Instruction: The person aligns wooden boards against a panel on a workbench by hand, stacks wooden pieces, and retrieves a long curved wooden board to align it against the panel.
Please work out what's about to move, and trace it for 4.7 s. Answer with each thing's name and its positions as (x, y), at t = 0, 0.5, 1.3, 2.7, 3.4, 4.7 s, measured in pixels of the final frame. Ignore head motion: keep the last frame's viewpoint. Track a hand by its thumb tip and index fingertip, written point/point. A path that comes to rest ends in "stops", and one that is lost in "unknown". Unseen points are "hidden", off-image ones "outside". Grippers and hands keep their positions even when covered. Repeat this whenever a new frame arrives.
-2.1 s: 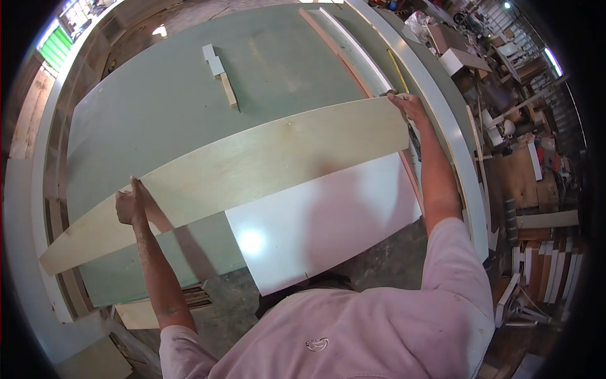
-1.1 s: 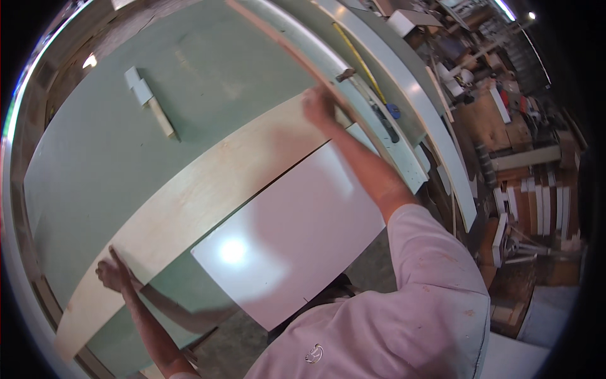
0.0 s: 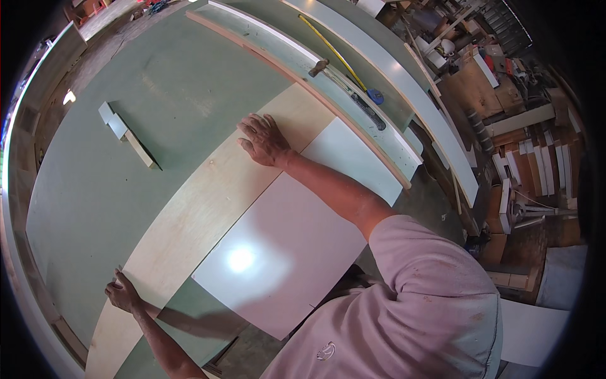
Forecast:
long plywood board: (180, 235) (179, 235) (175, 244) (145, 286) (158, 264) (149, 246)
left hand: (116, 268)/(116, 283) (117, 265)/(114, 280) (120, 265)/(115, 278) (189, 302)/(172, 302) (167, 293)/(134, 272) (233, 162)/(207, 153)
right hand: (241, 139)/(241, 123) (241, 137)/(241, 123) (241, 136)/(241, 120) (283, 218)/(283, 205) (305, 267)/(306, 261) (305, 283)/(306, 274)

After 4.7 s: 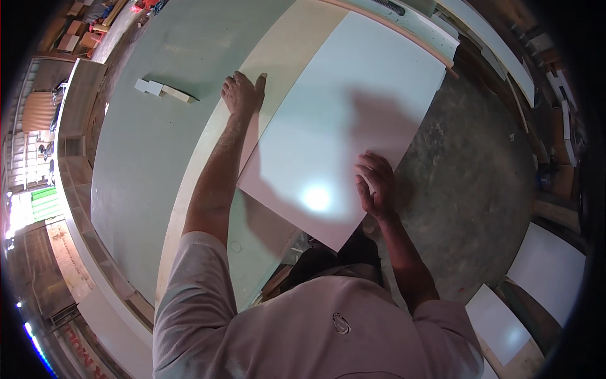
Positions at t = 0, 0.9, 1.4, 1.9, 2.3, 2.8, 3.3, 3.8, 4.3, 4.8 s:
long plywood board: (197, 171) (211, 141) (197, 158) (190, 155) (194, 141) (181, 158) (178, 158) (174, 156) (169, 157) (169, 146)
white rectangular panel: (343, 131) (343, 122) (334, 121) (329, 112) (329, 111) (315, 109) (311, 110) (305, 105) (299, 102) (297, 98)
left hand: (265, 76)/(240, 76) (264, 70)/(240, 77) (262, 66)/(237, 75) (256, 59)/(228, 70) (254, 57)/(228, 70) (249, 54)/(222, 67) (246, 52)/(221, 67) (242, 51)/(217, 66) (237, 49)/(211, 63) (233, 47)/(208, 62)
right hand: (358, 175)/(358, 165) (347, 178)/(356, 170) (345, 174)/(351, 163) (335, 165)/(342, 157) (332, 166)/(339, 157) (321, 157)/(329, 150) (317, 153)/(325, 146) (311, 147)/(320, 143) (303, 143)/(312, 139) (295, 139)/(307, 135)

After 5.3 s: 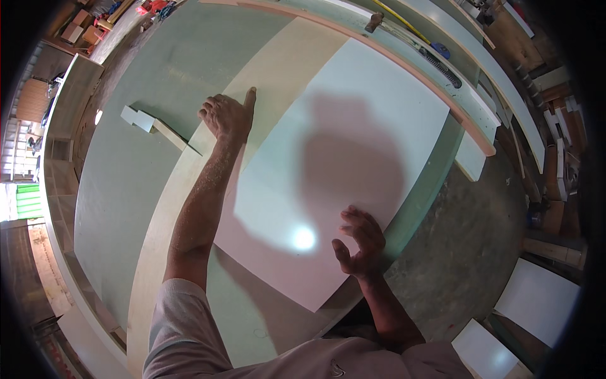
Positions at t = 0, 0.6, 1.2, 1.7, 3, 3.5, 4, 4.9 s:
long plywood board: (170, 208) (161, 194) (170, 160) (169, 163) (155, 196) (151, 206) (138, 246) (138, 246)
white rectangular panel: (327, 166) (314, 174) (314, 178) (311, 178) (314, 169) (320, 132) (334, 137) (372, 204)
short plywood piece: hidden hidden hidden hidden (240, 109) (247, 73) (258, 76) (316, 114)
wooden stick with white blocks: (154, 125) (152, 121) (150, 120) (150, 117) (149, 112) (144, 115) (143, 113) (142, 109)
left hand: (253, 89)/(219, 102) (245, 85)/(207, 92) (238, 83)/(207, 96) (239, 81)/(208, 95) (238, 81)/(203, 90) (229, 80)/(204, 94) (238, 88)/(213, 103) (301, 118)/(263, 128)
right hand: (335, 237)/(345, 228) (322, 227)/(335, 218) (316, 225)/(330, 217) (317, 224)/(331, 216) (313, 222)/(325, 209) (300, 212)/(308, 201) (314, 228)/(323, 222) (387, 263)/(384, 252)

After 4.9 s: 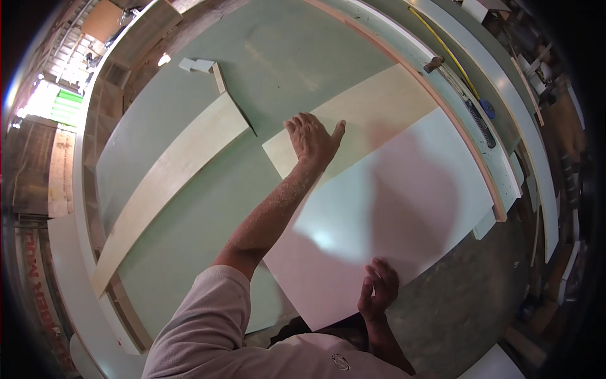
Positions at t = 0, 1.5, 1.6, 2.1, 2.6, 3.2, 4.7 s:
white rectangular panel: (374, 216) (332, 149) (334, 155) (373, 210) (385, 183) stops
short plywood piece: (355, 123) (303, 70) (307, 74) (349, 116) (354, 118) (203, 211) (217, 333)
left hand: (340, 121)/(306, 119) (293, 67)/(268, 75) (296, 73)/(270, 79) (334, 117)/(301, 112) (336, 116)/(306, 112) (184, 290)/(198, 287) (224, 339)/(239, 343)
right hand: (367, 276)/(368, 265) (313, 190)/(316, 185) (318, 202)/(321, 194) (360, 268)/(362, 257) (360, 270)/(363, 258) (318, 270)/(320, 253) (249, 312)/(257, 304)

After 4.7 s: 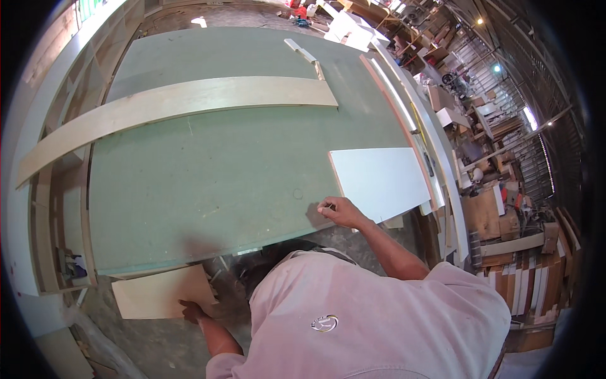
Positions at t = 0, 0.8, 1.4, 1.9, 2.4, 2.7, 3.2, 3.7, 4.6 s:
long plywood board: (166, 100) (169, 125) (174, 122) (218, 179) (223, 221) (195, 218) (130, 84) (312, 148) (290, 210)
left hand: (177, 297)/(189, 309) (235, 117)/(238, 130) (229, 90)/(238, 114) (164, 190)/(186, 175) (180, 239)/(196, 219) (197, 282)/(202, 234) outside/(241, 342) (302, 309)/(258, 297) (177, 153)/(153, 156)
right hand: (321, 207)/(320, 207) (242, 82)/(246, 75) (241, 74)/(254, 77) (363, 161)/(379, 171) (414, 276)/(415, 282) (390, 294)/(388, 298) (364, 305)/(362, 298) (502, 235)/(493, 209) (445, 202)/(441, 205)

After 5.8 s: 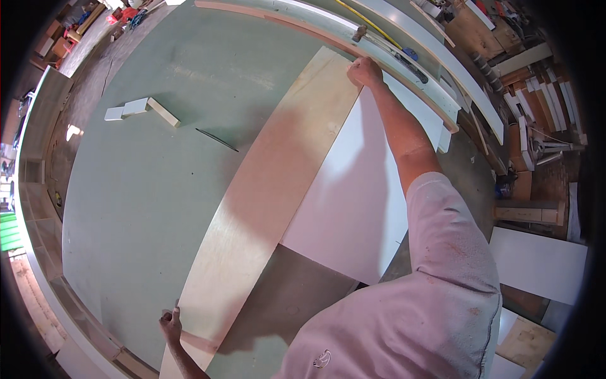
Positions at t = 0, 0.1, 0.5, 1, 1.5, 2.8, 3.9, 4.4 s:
long plywood board: (251, 213) (251, 213) (257, 205) (257, 200) (259, 200) (250, 214) (250, 214) (255, 204)
white rectangular panel: (355, 189) (355, 189) (355, 189) (355, 189) (355, 189) (365, 175) stops
left hand: (176, 305)/(173, 321) (177, 304)/(173, 320) (177, 302)/(174, 316) (180, 295)/(178, 309) (189, 291)/(176, 299) (303, 238)/(304, 253) (272, 294)/(248, 290) (236, 306)/(200, 302)
right hand: (347, 64)/(351, 64) (349, 65)/(354, 63) (300, 85)/(301, 71) (300, 82)/(304, 67) (304, 83)/(306, 68) (370, 231)/(381, 215) (341, 196)/(345, 184) (273, 116)/(271, 105)

